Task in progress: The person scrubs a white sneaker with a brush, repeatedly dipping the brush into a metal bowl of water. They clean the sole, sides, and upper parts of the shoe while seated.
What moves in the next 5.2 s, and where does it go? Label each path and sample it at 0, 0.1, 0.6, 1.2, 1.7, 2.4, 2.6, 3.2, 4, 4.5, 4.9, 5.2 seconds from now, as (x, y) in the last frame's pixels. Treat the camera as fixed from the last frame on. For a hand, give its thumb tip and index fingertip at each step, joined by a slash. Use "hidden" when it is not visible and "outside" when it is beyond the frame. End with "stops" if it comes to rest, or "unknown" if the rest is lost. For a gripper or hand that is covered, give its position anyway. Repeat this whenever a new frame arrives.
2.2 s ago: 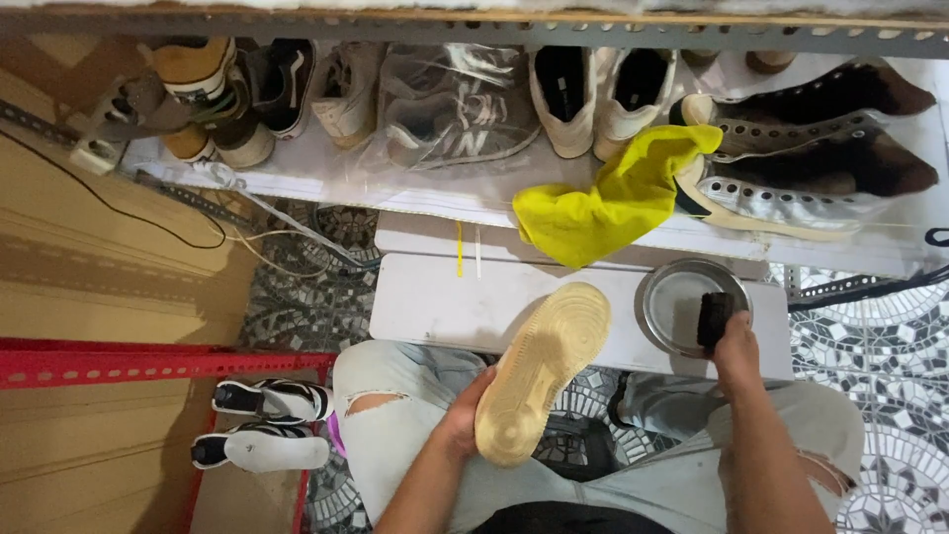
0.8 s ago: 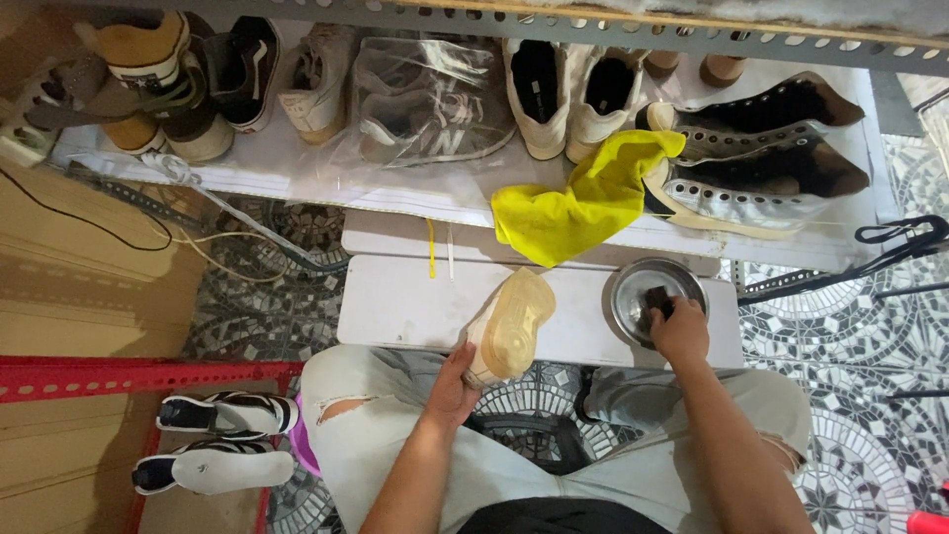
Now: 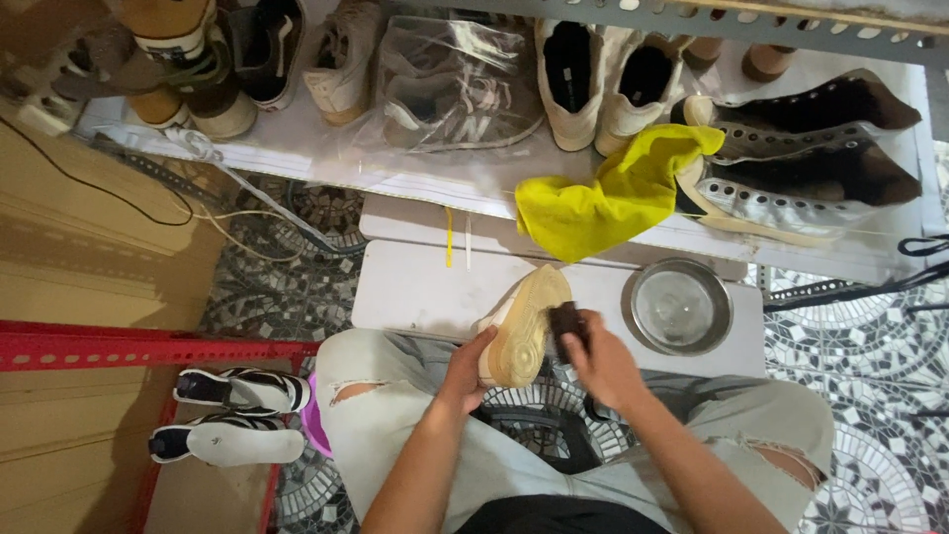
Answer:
white sneaker with tan sole: (523, 325) (522, 326) (529, 330) (530, 324) (530, 333) (531, 343) (532, 344) (535, 334) (528, 339) stops
dark scrubbing brush: (566, 328) (547, 326) (516, 346) (513, 347) (516, 368) (539, 337) (547, 338) (527, 368) (524, 350) (512, 359) (527, 346) (543, 329)
left hand: (496, 329)/(505, 333) (494, 326)/(506, 332) (489, 331)/(503, 333) (485, 328)/(498, 330) (487, 337)/(496, 341) (491, 340)/(500, 339) (499, 347)/(507, 346) stops
right hand: (569, 331)/(579, 318) (549, 329)/(560, 312) (519, 360)/(525, 338) (516, 364)/(522, 340) (513, 388)/(520, 355) (528, 359)/(543, 344) (541, 350)/(562, 337) (528, 379)/(545, 362) (520, 369)/(536, 350) (512, 388)/(520, 366) (523, 363)/(538, 350) (532, 353)/(549, 341)

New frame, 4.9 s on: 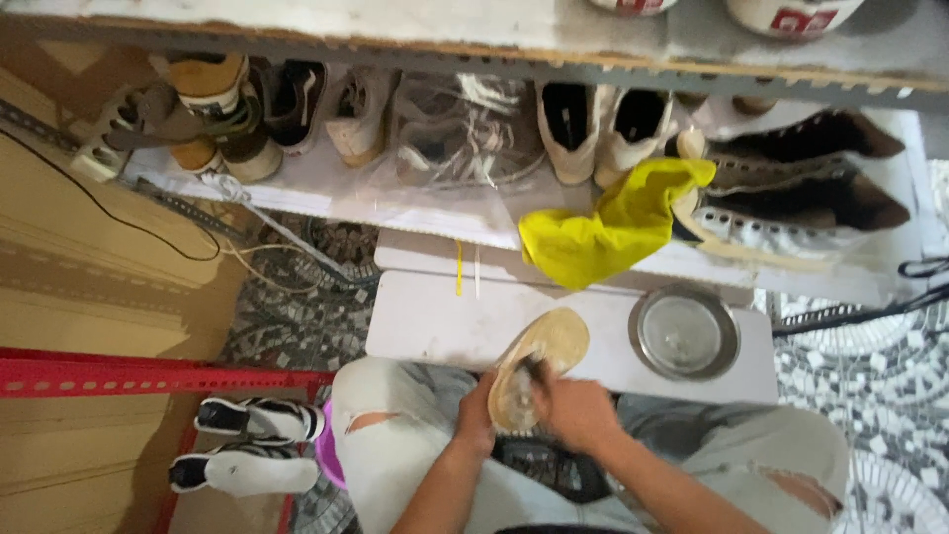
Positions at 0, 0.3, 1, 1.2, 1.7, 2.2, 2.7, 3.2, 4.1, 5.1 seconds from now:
dark scrubbing brush: (534, 371) (549, 354) (512, 396) (520, 385) (522, 387) (539, 354) (557, 344) (555, 339) (566, 330) (578, 337)
right hand: (529, 387)/(545, 375) (539, 377)/(555, 365) (509, 416)/(520, 386) (518, 407)/(529, 381) (522, 406)/(531, 383) (533, 374)/(546, 351) (552, 357)/(570, 340) (548, 348)/(568, 341) (559, 339)/(580, 337) (571, 345)/(588, 348)

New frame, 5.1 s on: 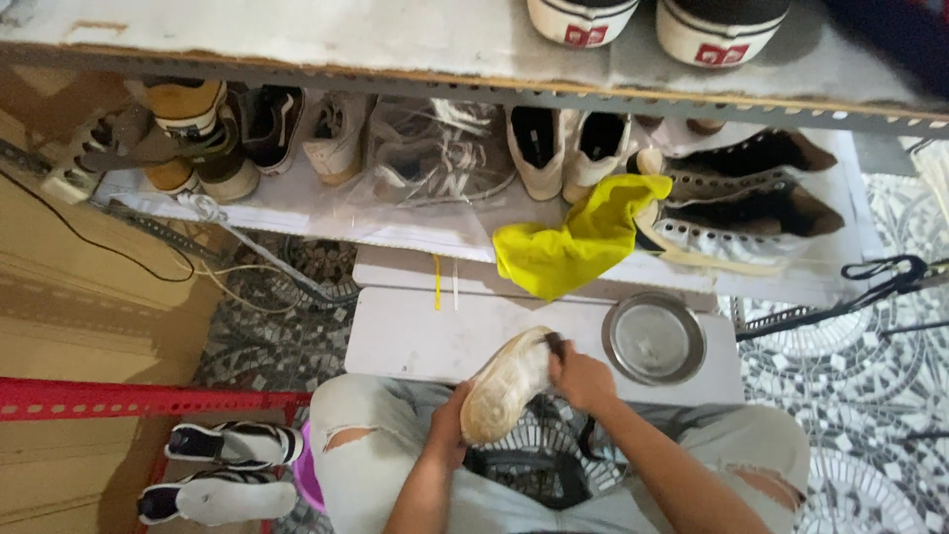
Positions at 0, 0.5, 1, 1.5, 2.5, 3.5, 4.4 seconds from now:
dark scrubbing brush: (556, 347) (538, 345) (548, 349) (564, 343) (549, 340) (492, 388) (496, 390)
right hand: (549, 356)/(566, 359) (533, 358)/(546, 349) (543, 361)/(558, 355) (559, 351)/(573, 356) (546, 349)/(559, 349) (491, 410)/(503, 384) (494, 409)/(503, 384)

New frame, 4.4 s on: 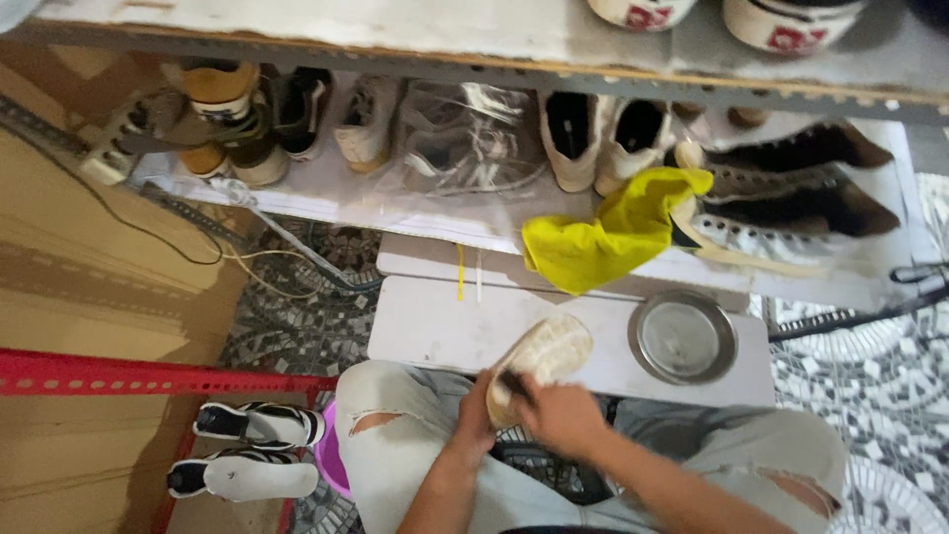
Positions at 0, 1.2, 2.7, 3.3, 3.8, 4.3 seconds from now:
dark scrubbing brush: (516, 386) (564, 349) (570, 346) (549, 350) (573, 340) (583, 329)
right hand: (514, 405)/(523, 380) (557, 360)/(571, 350) (565, 358)/(580, 353) (543, 365)/(560, 357) (564, 353)/(579, 352) (575, 337)/(592, 338)

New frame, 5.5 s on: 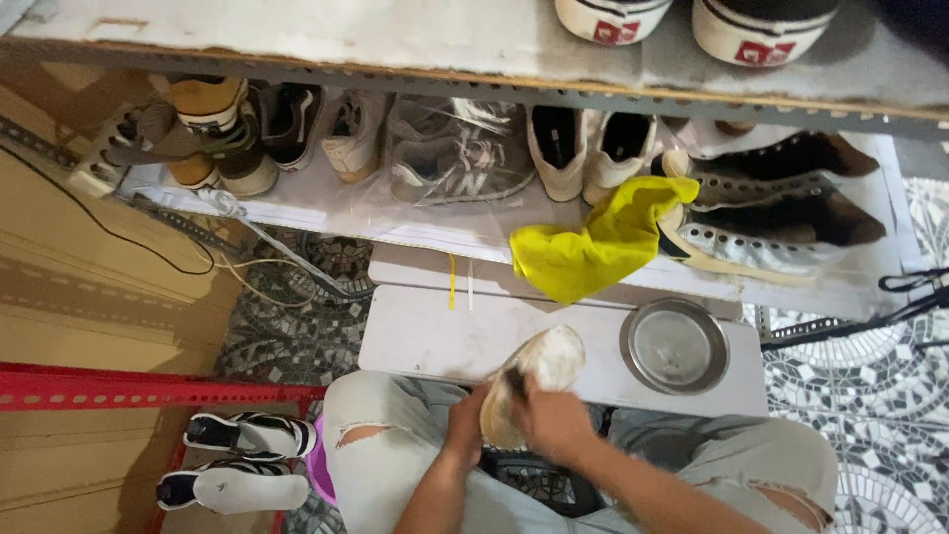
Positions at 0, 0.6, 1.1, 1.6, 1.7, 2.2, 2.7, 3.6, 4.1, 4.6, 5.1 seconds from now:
dark scrubbing brush: (516, 384) (527, 392) (512, 390) (557, 347) (530, 383) (535, 366) (523, 371) (527, 367) (533, 368) (525, 364) (558, 358)
right hand: (511, 406)/(529, 394) (521, 410)/(540, 399) (510, 413)/(523, 399) (550, 357)/(569, 360) (524, 400)/(544, 389) (526, 379)/(546, 375) (516, 386)/(535, 380) (524, 383)/(540, 370) (541, 398)/(546, 378) (519, 381)/(539, 373) (549, 368)/(569, 365)

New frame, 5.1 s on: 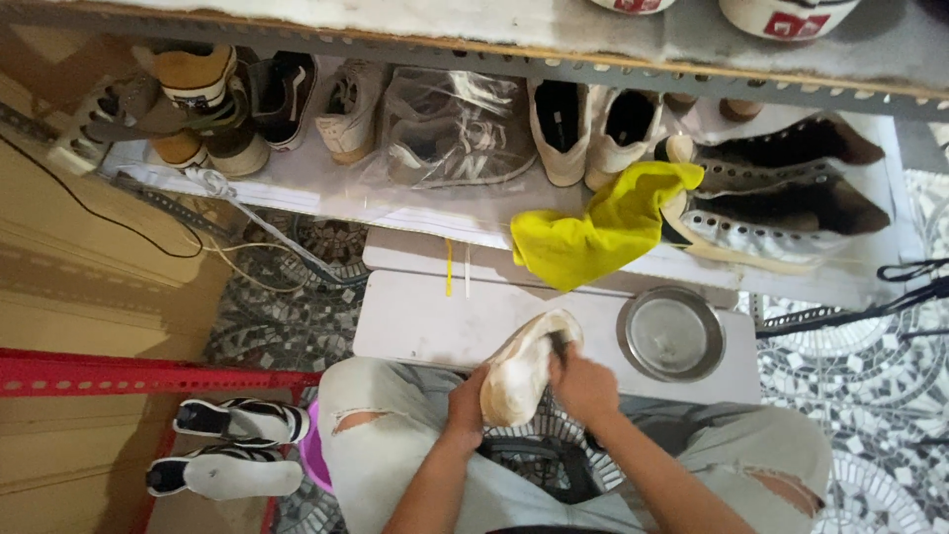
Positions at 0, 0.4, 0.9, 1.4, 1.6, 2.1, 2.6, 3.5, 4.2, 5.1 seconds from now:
dark scrubbing brush: (559, 346) (553, 352) (572, 329) (573, 328) (552, 344) (546, 359) (547, 338) (533, 402) (537, 394) (577, 345)
left hand: (489, 366)/(495, 370) (491, 366)/(498, 367) (492, 366)/(501, 371) (488, 370)/(497, 376) (493, 365)/(500, 366) (488, 364)/(498, 373) (495, 362)/(499, 371) (491, 360)/(506, 374) (508, 364)/(490, 392) (510, 364)/(506, 393)
right hand: (549, 356)/(570, 353) (544, 368)/(560, 362) (564, 338)/(581, 345) (568, 335)/(580, 348) (545, 356)/(562, 359) (537, 373)/(556, 373) (545, 352)/(559, 345) (526, 426)/(546, 411) (534, 415)/(551, 396) (577, 364)/(596, 357)

